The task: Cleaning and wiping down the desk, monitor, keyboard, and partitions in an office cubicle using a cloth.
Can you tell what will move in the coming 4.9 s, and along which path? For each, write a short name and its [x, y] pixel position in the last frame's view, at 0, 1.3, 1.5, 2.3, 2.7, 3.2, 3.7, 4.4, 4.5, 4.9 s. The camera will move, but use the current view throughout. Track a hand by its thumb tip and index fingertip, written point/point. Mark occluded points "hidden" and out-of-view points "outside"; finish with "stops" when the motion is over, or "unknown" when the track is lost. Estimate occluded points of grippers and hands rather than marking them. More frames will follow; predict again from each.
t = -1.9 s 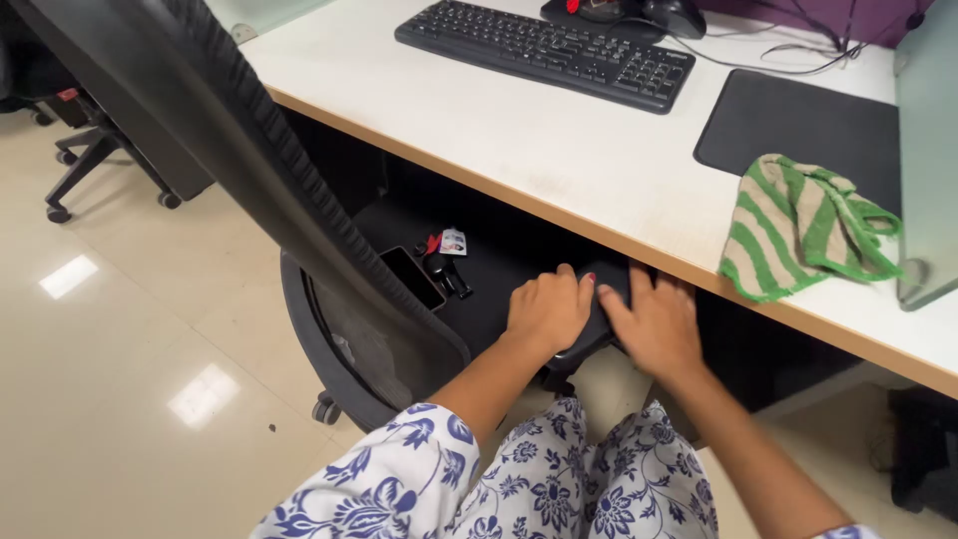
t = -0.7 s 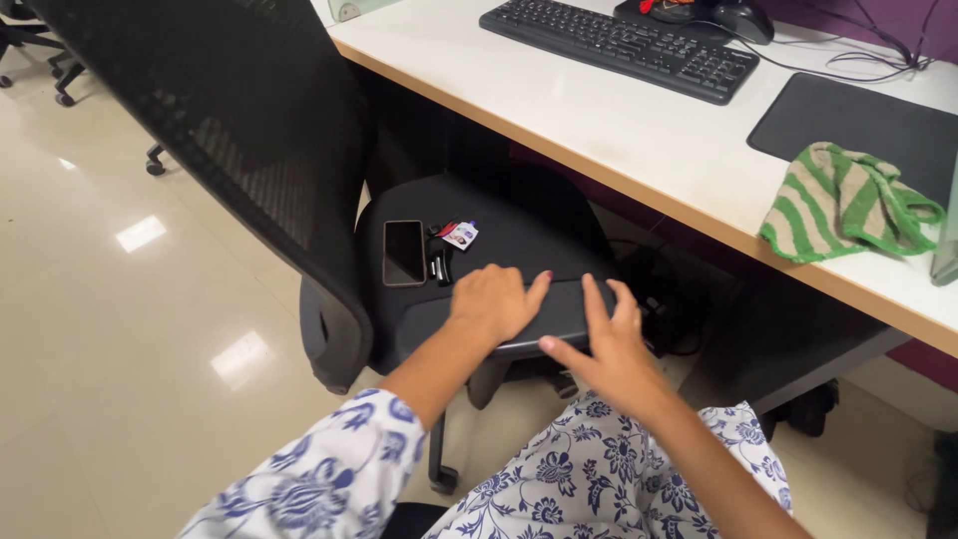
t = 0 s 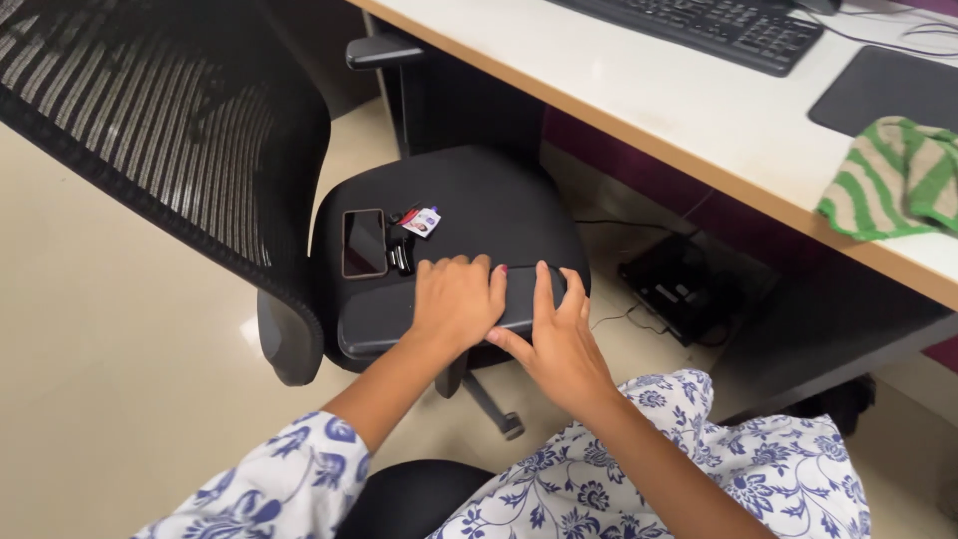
black office chair: [427, 247] [260, 223] [211, 215] [173, 172] [160, 140] [157, 109] [149, 95] [170, 98] [184, 101] [184, 101]
left hand: [500, 269]/[481, 282] [359, 242]/[349, 261] [344, 217]/[333, 240] [280, 162]/[273, 186] [253, 133]/[248, 157] [243, 106]/[235, 116] [238, 97]/[228, 105] [283, 123]/[258, 101] [304, 116]/[280, 90] [426, 93]/[423, 49]
right hand: [489, 335]/[544, 266] [367, 308]/[396, 230] [348, 274]/[377, 205] [292, 200]/[313, 151] [267, 165]/[283, 123] [259, 136]/[257, 100] [256, 118]/[245, 93] [292, 112]/[278, 86] [308, 107]/[297, 81] [426, 91]/[421, 55]

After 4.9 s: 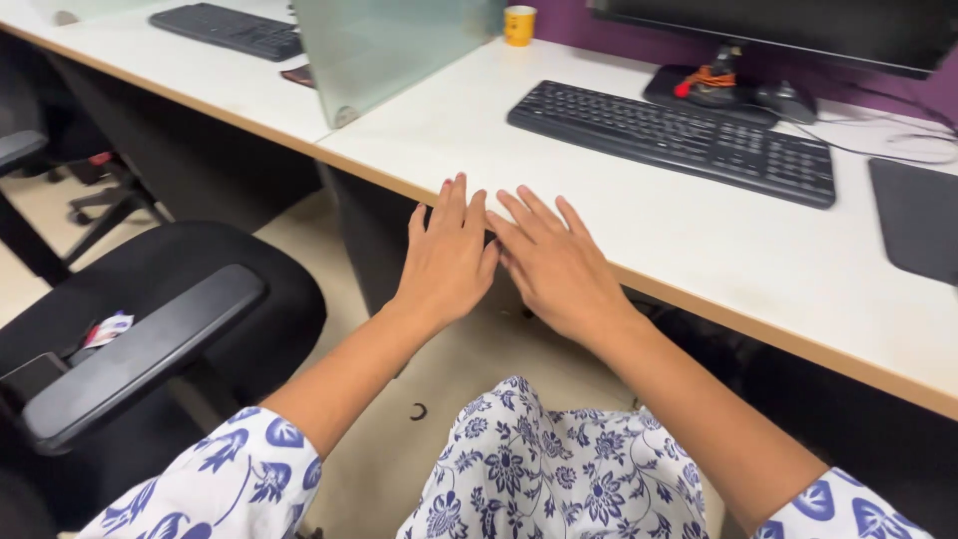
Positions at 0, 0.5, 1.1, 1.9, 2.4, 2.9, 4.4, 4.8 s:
left hand: [489, 250]/[477, 192] [760, 269]/[763, 221] outside outside outside outside outside outside
right hand: [508, 260]/[492, 211] [792, 280]/[796, 224] outside outside outside outside outside outside

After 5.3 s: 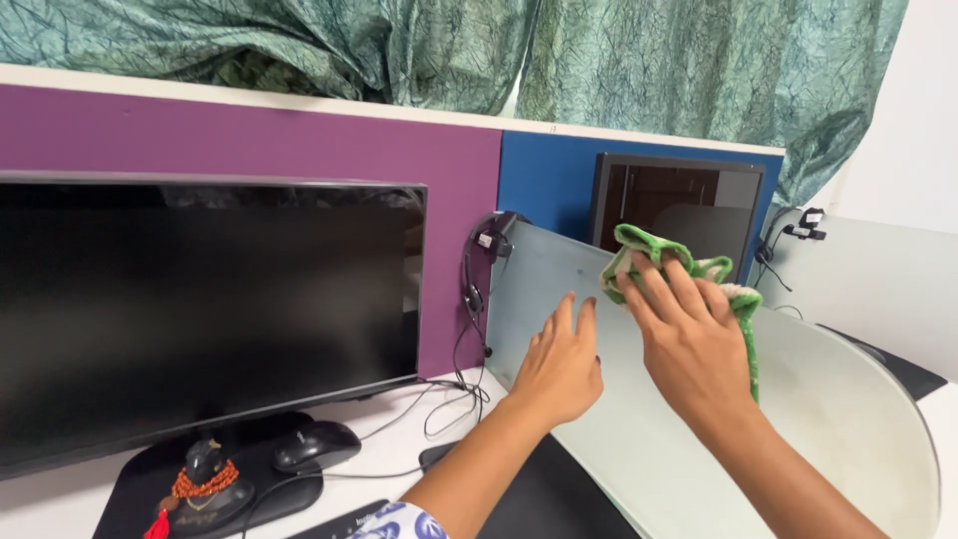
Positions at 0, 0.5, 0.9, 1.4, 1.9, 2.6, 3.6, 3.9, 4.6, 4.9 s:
green striped cloth: [686, 284] [626, 334] [578, 279] [540, 244] [519, 305] [507, 348] [507, 368] [516, 386] [498, 404] [510, 415]
left hand: [589, 360]/[584, 300] [549, 349]/[547, 282] [518, 338]/[517, 278] [487, 330]/[479, 277] [475, 308]/[476, 275] [458, 299]/[459, 284] [467, 399]/[453, 371] [476, 433]/[455, 397] [470, 427]/[464, 410] [475, 429]/[468, 412]
right hand: [655, 314]/[630, 272] [598, 373]/[584, 342] [555, 323]/[547, 288] [518, 275]/[517, 243] [501, 336]/[500, 319] [484, 373]/[477, 353] [495, 394]/[491, 385] [501, 405]/[500, 401] [486, 400]/[485, 377] [502, 410]/[499, 392]

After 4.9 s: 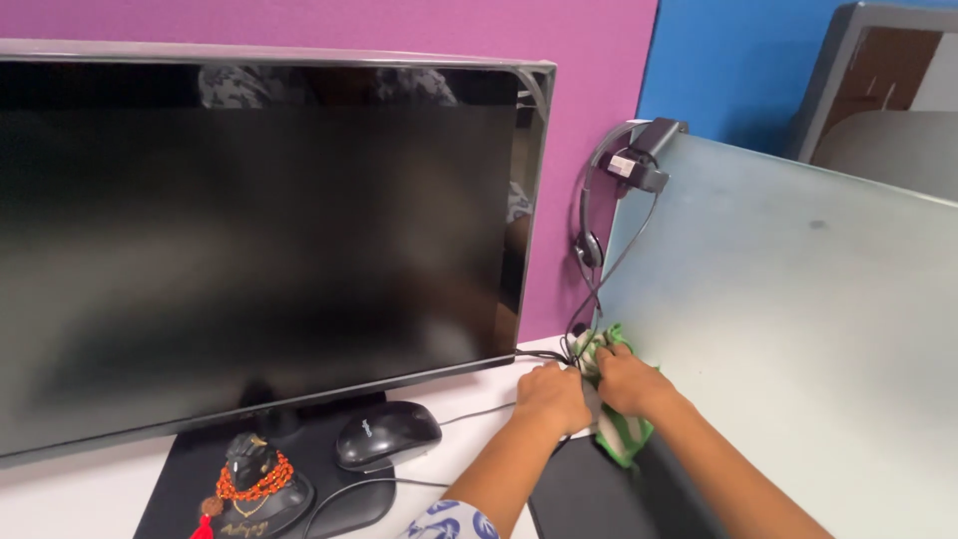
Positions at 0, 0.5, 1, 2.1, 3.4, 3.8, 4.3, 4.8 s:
green striped cloth: [617, 389] [610, 380] [658, 446] [546, 434] [701, 475] [698, 465] outside outside
black mouse pad: [614, 491] [614, 491] [614, 491] [614, 491] outside [674, 360] [630, 431] [626, 433]
thin black cables: [569, 359] [564, 367] [583, 402] [568, 389] hidden [673, 472] stops
left hand: [581, 409]/[569, 384] [567, 406]/[559, 387] [554, 443]/[552, 429] [548, 405]/[554, 382] [665, 366]/[654, 354] [704, 227]/[692, 217] [773, 494]/[763, 483] [761, 500]/[754, 495]
right hand: [608, 383]/[602, 359] [610, 387]/[611, 371] [656, 457]/[646, 420] [512, 440]/[506, 413] [669, 449]/[661, 413] [682, 454]/[672, 422] [697, 529]/[685, 510] outside

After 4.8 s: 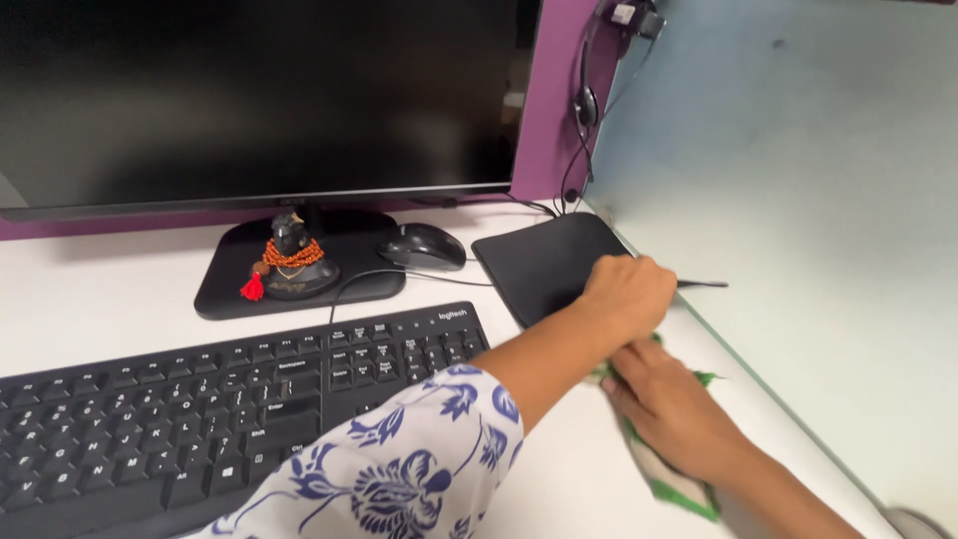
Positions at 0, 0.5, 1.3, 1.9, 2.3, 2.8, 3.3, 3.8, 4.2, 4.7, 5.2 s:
green striped cloth: [662, 442] [753, 421] [783, 400] [813, 453] [733, 482] [652, 477] [587, 414] [419, 402] [471, 359] [424, 332] [398, 328]
black mouse pad: [569, 266] [596, 263] [587, 251] stops
left hand: [652, 296]/[651, 297] [686, 322]/[681, 319] [683, 362]/[665, 339] [564, 426]/[561, 361] [634, 485]/[621, 415] [507, 461]/[500, 391] [378, 418]/[351, 347] [369, 414]/[329, 347] [288, 363]/[250, 323] [130, 340]/[104, 355] [88, 342]/[48, 365]
right hand: [608, 385]/[605, 357] [715, 362]/[718, 331] [753, 387]/[762, 343] [779, 437]/[796, 394] [696, 473]/[704, 412] [617, 465]/[630, 411] [563, 368]/[583, 340] [398, 393]/[395, 349] [439, 326]/[445, 291] [392, 300]/[399, 280] [357, 291]/[381, 288]

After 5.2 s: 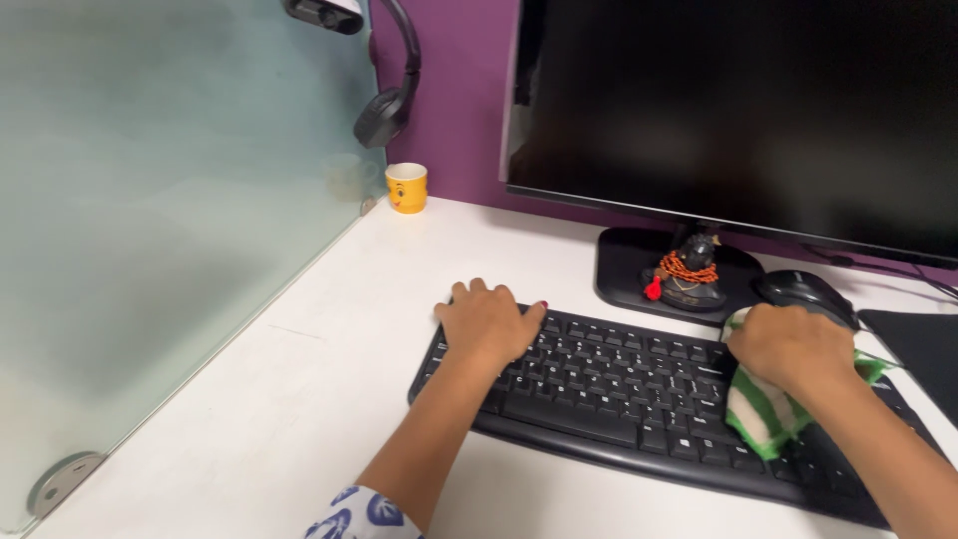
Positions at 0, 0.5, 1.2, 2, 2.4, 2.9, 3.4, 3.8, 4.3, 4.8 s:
green striped cloth: [775, 389] [704, 372] [535, 335] [571, 275] [525, 269] [477, 249] [465, 241] [435, 269] [423, 301] [450, 271]
left hand: [542, 307]/[501, 312] [536, 306]/[500, 314] [485, 290]/[474, 293] [441, 271]/[436, 274] [425, 267]/[424, 266] [409, 256]/[394, 241] [400, 257]/[362, 224] [376, 239]/[368, 225] [381, 233]/[377, 234] [404, 260]/[371, 244]
right hand: [744, 337]/[757, 341] [670, 316]/[687, 315] [498, 294]/[499, 290] [544, 254]/[552, 241] [499, 250]/[496, 234] [450, 231]/[454, 211] [442, 222]/[444, 204] [398, 249]/[395, 232] [387, 292]/[383, 283] [418, 265]/[414, 236]

